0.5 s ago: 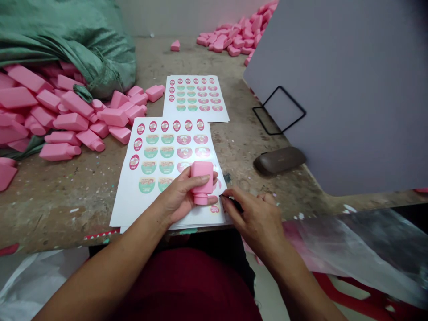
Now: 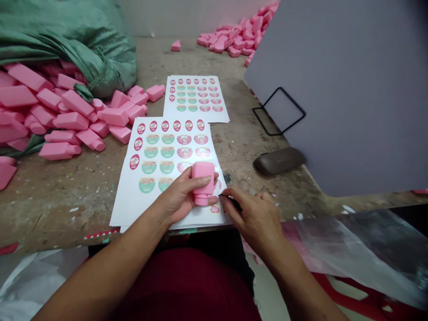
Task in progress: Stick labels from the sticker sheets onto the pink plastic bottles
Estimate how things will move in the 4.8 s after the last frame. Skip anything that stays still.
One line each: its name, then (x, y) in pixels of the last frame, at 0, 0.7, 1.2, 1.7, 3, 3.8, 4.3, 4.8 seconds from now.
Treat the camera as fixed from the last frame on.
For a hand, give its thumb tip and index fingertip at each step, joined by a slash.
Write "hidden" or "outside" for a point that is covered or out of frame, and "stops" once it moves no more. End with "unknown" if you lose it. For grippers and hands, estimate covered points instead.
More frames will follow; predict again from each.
pink plastic bottle: (203, 182) (203, 182) (200, 180) (198, 179) (196, 178) (204, 191) (200, 203) (199, 202)
black tweezers: (232, 202) (233, 202) (236, 202) (233, 202) (233, 200) (258, 195) (237, 194) (233, 192)
cream and pink label: (215, 209) (215, 209) (215, 209) (215, 209) (215, 209) (217, 202) (202, 205) (200, 202)
left hand: (212, 178)/(210, 169) (212, 178)/(210, 168) (207, 175)/(207, 167) (201, 172)/(203, 165) (198, 170)/(202, 164) (203, 171)/(206, 167) (192, 177)/(202, 174) (193, 178)/(201, 173)
right hand: (225, 195)/(223, 200) (224, 196)/(222, 198) (227, 198)/(220, 195) (225, 196)/(225, 198) (221, 196)/(226, 198) (226, 188)/(229, 196) (209, 190)/(215, 201) (207, 188)/(217, 199)

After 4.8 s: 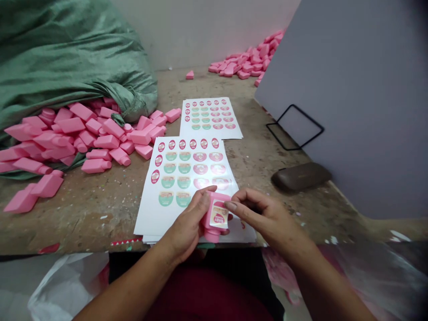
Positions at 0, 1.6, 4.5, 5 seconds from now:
black tweezers: (251, 207) (206, 238) (228, 136) (214, 204)
left hand: (211, 192)/(218, 187) (125, 226)/(131, 210) unknown
right hand: (225, 202)/(235, 214) (202, 230)/(193, 224) (221, 136)/(222, 133) (204, 202)/(201, 201)

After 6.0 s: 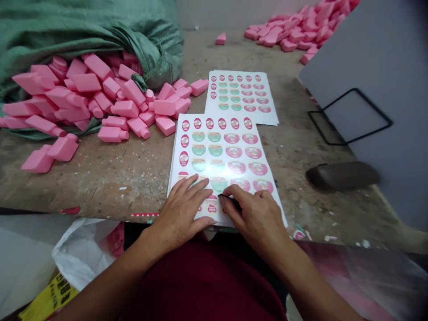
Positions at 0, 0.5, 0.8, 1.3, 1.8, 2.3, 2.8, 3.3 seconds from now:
pink plastic bottle: (112, 135) (112, 135) (112, 135) (112, 135) (110, 123) (169, 175) (205, 204) (207, 205)
black tweezers: (232, 202) (235, 203) (232, 204) hidden hidden hidden (248, 198) (244, 196)
cream and pink label: (222, 206) (222, 206) (223, 205) (225, 202) (227, 200) (225, 206) (216, 210) (212, 206)
left hand: (210, 220)/(212, 192) (210, 220)/(212, 190) (210, 220)/(213, 188) (211, 236)/(211, 180) (119, 131)/(114, 128) (164, 160)/(174, 157) (195, 179)/(202, 172) (191, 177)/(204, 175)

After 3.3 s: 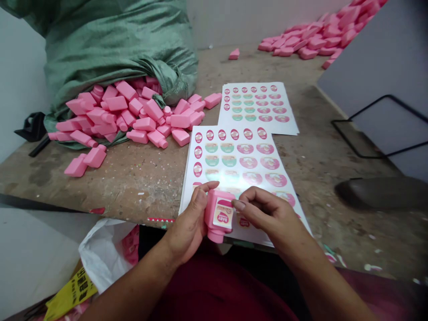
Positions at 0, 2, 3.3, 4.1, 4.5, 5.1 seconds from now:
pink plastic bottle: (136, 136) (147, 163) (198, 182) stops
black tweezers: (257, 208) (243, 209) (234, 210) (234, 211) (229, 210) (229, 210)
left hand: (204, 186)/(217, 185) (143, 167)/(144, 153) (203, 176)/(199, 168) (203, 177)/(200, 168) stops
right hand: (229, 201)/(242, 213) (228, 209)/(230, 202) (225, 204)/(224, 207) (226, 204)/(227, 208) (218, 202)/(227, 211) (219, 204)/(227, 210)

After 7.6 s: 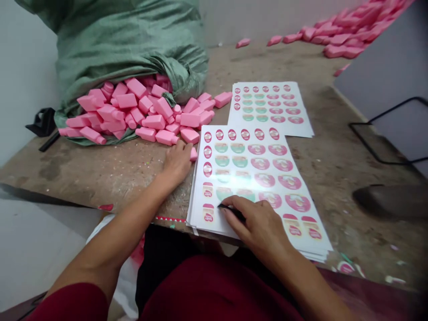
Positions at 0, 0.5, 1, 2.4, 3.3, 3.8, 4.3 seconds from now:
pink plastic bottle: (191, 154) (208, 178) (207, 178) (206, 179) (218, 201) (231, 215) (227, 211)
black tweezers: (233, 212) (230, 211) (228, 210) (227, 211) (266, 201) stops
cream and pink label: (208, 213) (208, 213) (208, 213) (208, 213) (228, 207) stops
left hand: (191, 159)/(195, 147) (215, 170)/(214, 166) (213, 171)/(213, 166) (213, 171)/(211, 167) (226, 182)/(222, 176) (236, 205)/(234, 189) (239, 208)/(225, 186)
right hand: (227, 207)/(222, 207) (222, 204)/(221, 208) (220, 203)/(221, 208) (219, 206)/(221, 210) (237, 195)/(238, 200) (242, 194)/(246, 203) (245, 198)/(250, 194)

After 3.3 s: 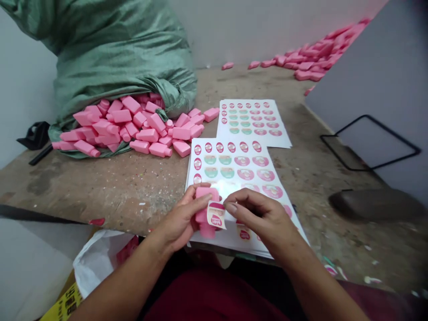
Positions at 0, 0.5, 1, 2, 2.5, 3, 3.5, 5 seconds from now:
pink plastic bottle: (207, 210) (218, 223) (215, 220) (213, 217) (219, 223) (218, 222) (215, 220) hidden
black tweezers: (249, 209) (252, 209) (252, 211) (312, 222) (246, 213) (244, 212) (237, 213) hidden
cream and pink label: (216, 216) (220, 213) (219, 216) (260, 220) (224, 220) (222, 218) (221, 216) hidden
left hand: (213, 192)/(211, 187) (222, 214)/(221, 198) (225, 216)/(214, 196) (208, 193)/(208, 187) (207, 196)/(216, 192) (207, 195)/(216, 192) (227, 218)/(214, 196) unknown
right hand: (223, 204)/(225, 209) (227, 203)/(233, 212) (231, 207)/(236, 203) (267, 216)/(272, 225) (228, 214)/(233, 196) (226, 211)/(230, 196) (224, 207)/(221, 197) unknown

